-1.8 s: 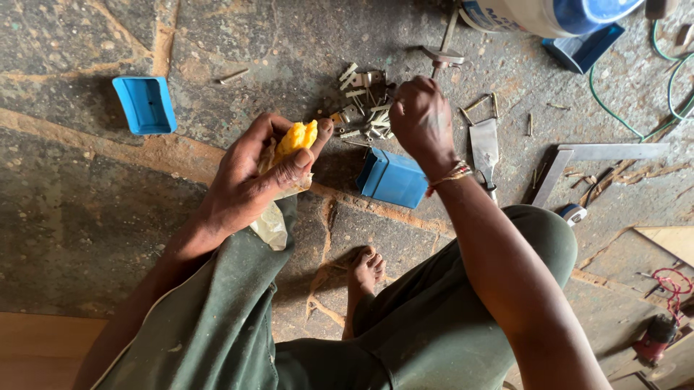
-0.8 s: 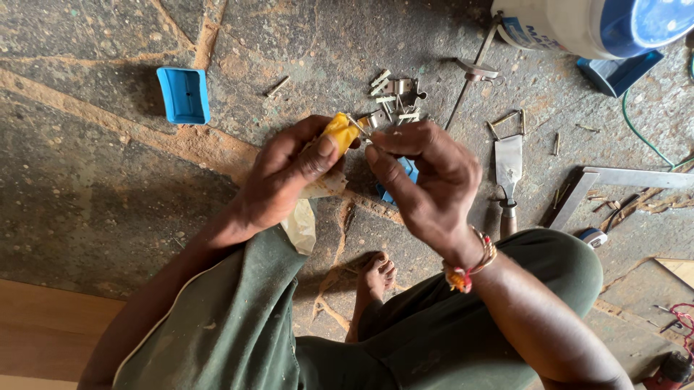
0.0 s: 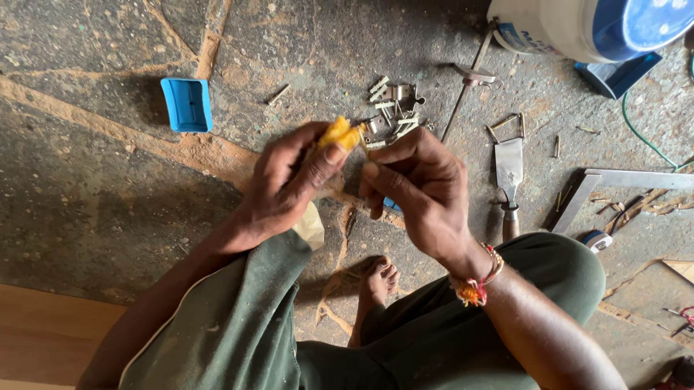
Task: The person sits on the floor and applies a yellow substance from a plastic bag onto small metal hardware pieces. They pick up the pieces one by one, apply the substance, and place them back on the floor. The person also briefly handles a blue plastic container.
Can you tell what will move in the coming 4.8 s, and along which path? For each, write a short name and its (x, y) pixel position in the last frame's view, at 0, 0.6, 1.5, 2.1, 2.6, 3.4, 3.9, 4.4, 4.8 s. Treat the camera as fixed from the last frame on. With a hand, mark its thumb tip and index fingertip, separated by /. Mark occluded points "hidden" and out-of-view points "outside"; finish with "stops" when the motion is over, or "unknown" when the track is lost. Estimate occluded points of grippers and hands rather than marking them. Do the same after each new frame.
yellow wax lump in plastic bag: (336, 141) (344, 149) (344, 144) (329, 127) (318, 123) (319, 124) (329, 129) (346, 139) (339, 130)
metal screw: (363, 143) (365, 132) (363, 136) (361, 156) (500, 127) (526, 103) stops
metal screw: hidden hidden hidden hidden hidden hidden (421, 111) (360, 131) (361, 135)
left hand: (336, 158)/(352, 151) (342, 159)/(355, 148) (340, 156)/(351, 142) (330, 140)/(343, 130) (319, 127)/(330, 117) (322, 127)/(330, 121) (323, 131)/(340, 136) (341, 153)/(354, 149) (342, 145)/(352, 133)
right hand: (381, 161)/(382, 162) (382, 162)/(384, 160) (379, 159)/(380, 150) (378, 164)/(378, 160) (499, 124)/(493, 118) (428, 126)/(426, 127) (427, 124)/(425, 118) (371, 157)/(371, 150) (378, 153)/(378, 153)

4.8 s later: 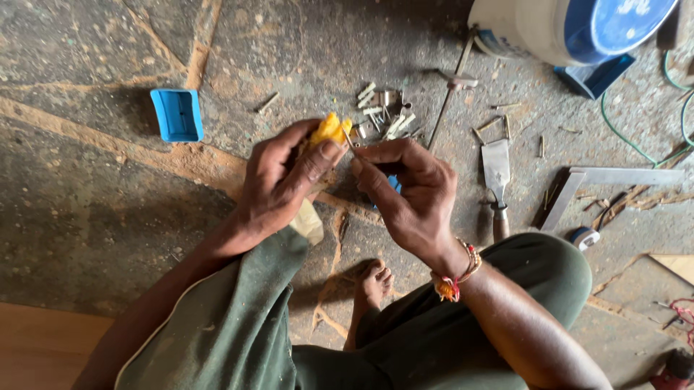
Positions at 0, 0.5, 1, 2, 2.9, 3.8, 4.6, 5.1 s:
yellow wax lump in plastic bag: (327, 136) (332, 142) (336, 143) (330, 139) (291, 116) (303, 120) (328, 136) (330, 137)
metal screw: (349, 141) (351, 135) (356, 136) (352, 135) (453, 124) hidden (472, 153) (472, 153)
metal screw: hidden hidden hidden hidden hidden (403, 124) (344, 115) (350, 127)
left hand: (330, 151)/(341, 139) (335, 156)/(343, 141) (335, 153)/(341, 138) (335, 149)/(338, 135) (299, 123)/(302, 114) (306, 129)/(317, 124) (323, 149)/(336, 133) (321, 150)/(335, 131)
right hand: (366, 158)/(366, 157) (363, 158)/(366, 151) (371, 153)/(382, 143) (363, 158)/(372, 143) (470, 121)/(461, 126) (409, 134)/(411, 127) (362, 154)/(363, 148) (370, 143)/(380, 139)

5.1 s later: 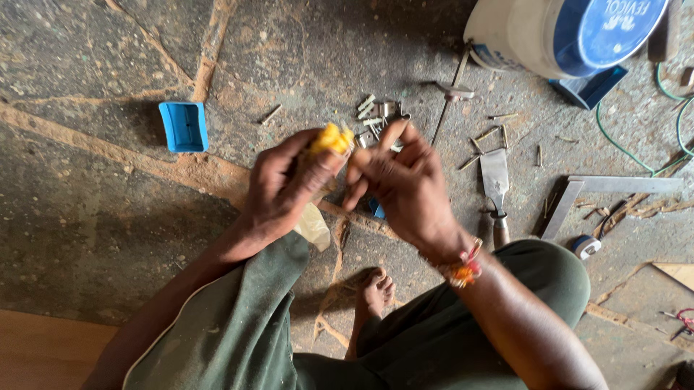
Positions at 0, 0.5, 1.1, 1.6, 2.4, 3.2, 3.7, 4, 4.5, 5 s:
yellow wax lump in plastic bag: (331, 146) (325, 144) (335, 149) (332, 144) (319, 136) (312, 130) (306, 131) stops
metal screw: (349, 136) (347, 145) (349, 128) (347, 129) (343, 140) (445, 143) (480, 144) stops
left hand: (322, 159)/(336, 141) (326, 158)/(338, 142) (330, 161)/(342, 149) (329, 158)/(338, 139) (317, 144)/(327, 129) (313, 138)/(321, 129) (307, 137)/(314, 129) stops
right hand: (369, 153)/(379, 148) (368, 155)/(383, 148) (355, 170)/(363, 167) (358, 166)/(361, 159) (359, 173)/(362, 165) (429, 135)/(424, 139) (398, 140)/(395, 145) (396, 142)/(393, 144) (394, 134)/(388, 124) (399, 140)/(394, 138)

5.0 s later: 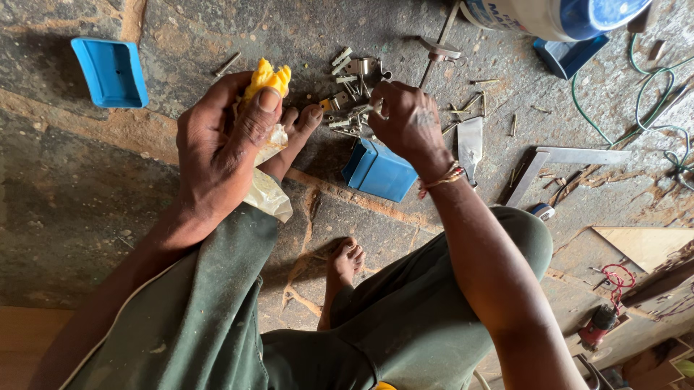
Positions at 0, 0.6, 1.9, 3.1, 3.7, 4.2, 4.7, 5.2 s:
yellow wax lump in plastic bag: (267, 89) (266, 91) (308, 113) (300, 113) (292, 106) (274, 84) (280, 85) (272, 98)
metal screw: hidden (365, 109) (329, 100) (322, 110) (315, 116) hidden hidden hidden
left hand: (269, 98)/(280, 87) (267, 100)/(277, 88) (303, 127)/(319, 113) (299, 127)/(312, 117) (293, 122)/(310, 108) (273, 88)/(283, 86) (286, 92)/(294, 84) (275, 104)/(287, 99)
right hand: (374, 103)/(369, 100) (369, 94)/(370, 98) (346, 123)/(364, 102) (331, 138)/(335, 128) (324, 137)/(327, 126) (460, 107)/(449, 94) (379, 83)/(369, 83) (369, 82)/(367, 79)

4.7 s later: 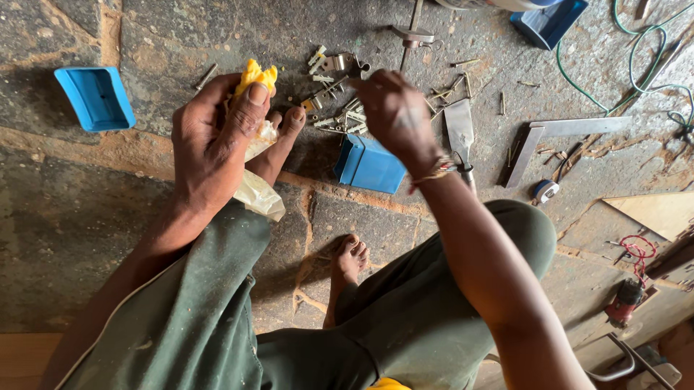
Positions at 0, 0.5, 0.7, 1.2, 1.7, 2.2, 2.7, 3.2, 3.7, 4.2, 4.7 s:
yellow wax lump in plastic bag: (254, 89) (247, 102) (253, 108) (265, 114) (273, 109) (277, 112) (269, 110) (270, 105) (234, 85) (239, 80) (213, 140)
metal screw: hidden hidden (309, 95) (273, 96) (278, 87) (283, 91) (287, 106) (288, 111) (352, 102) hidden hidden
left hand: (258, 94)/(268, 87) (249, 107)/(263, 102) (247, 113)/(265, 114) (264, 127)/(280, 116) (272, 122)/(286, 113) (272, 125)/(288, 113) (267, 125)/(288, 115) (270, 120)/(285, 106) (231, 93)/(250, 98) (239, 87)/(253, 86) (276, 83)/(289, 85)
right hand: (359, 77)/(349, 78) (348, 77)/(346, 75) (331, 96)/(326, 90) (296, 128)/(291, 116) (297, 122)/(289, 110) (313, 114)/(322, 113) (311, 116)/(323, 108) (300, 133)/(303, 123) (368, 109)/(362, 95) (401, 82)/(394, 84) (320, 62)/(324, 50)

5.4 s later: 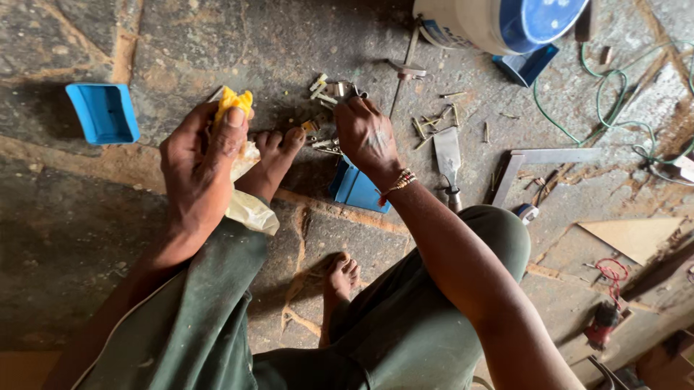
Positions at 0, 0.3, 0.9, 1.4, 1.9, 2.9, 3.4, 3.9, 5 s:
yellow wax lump in plastic bag: (233, 115) (236, 116) (250, 119) (264, 127) (269, 132) (270, 128) (263, 125) stops
metal screw: hidden hidden (334, 94) (307, 97) (276, 119) (286, 131) (280, 133) (279, 131) (278, 126)
left hand: (232, 114)/(243, 107) (235, 115)/(247, 110) (251, 123)/(264, 123) (263, 133)/(273, 137) (267, 142)/(281, 135) (268, 142)/(285, 129) (263, 139)/(276, 126) (265, 138)/(279, 124) (256, 141)/(266, 125)
right hand: (324, 103)/(326, 96) (322, 109)/(326, 106) (334, 108)/(331, 77) (329, 117)/(331, 109) (298, 150)/(298, 140) (304, 142)/(319, 131) (301, 144)/(319, 133) (295, 155)/(298, 150) (300, 142)/(309, 139)

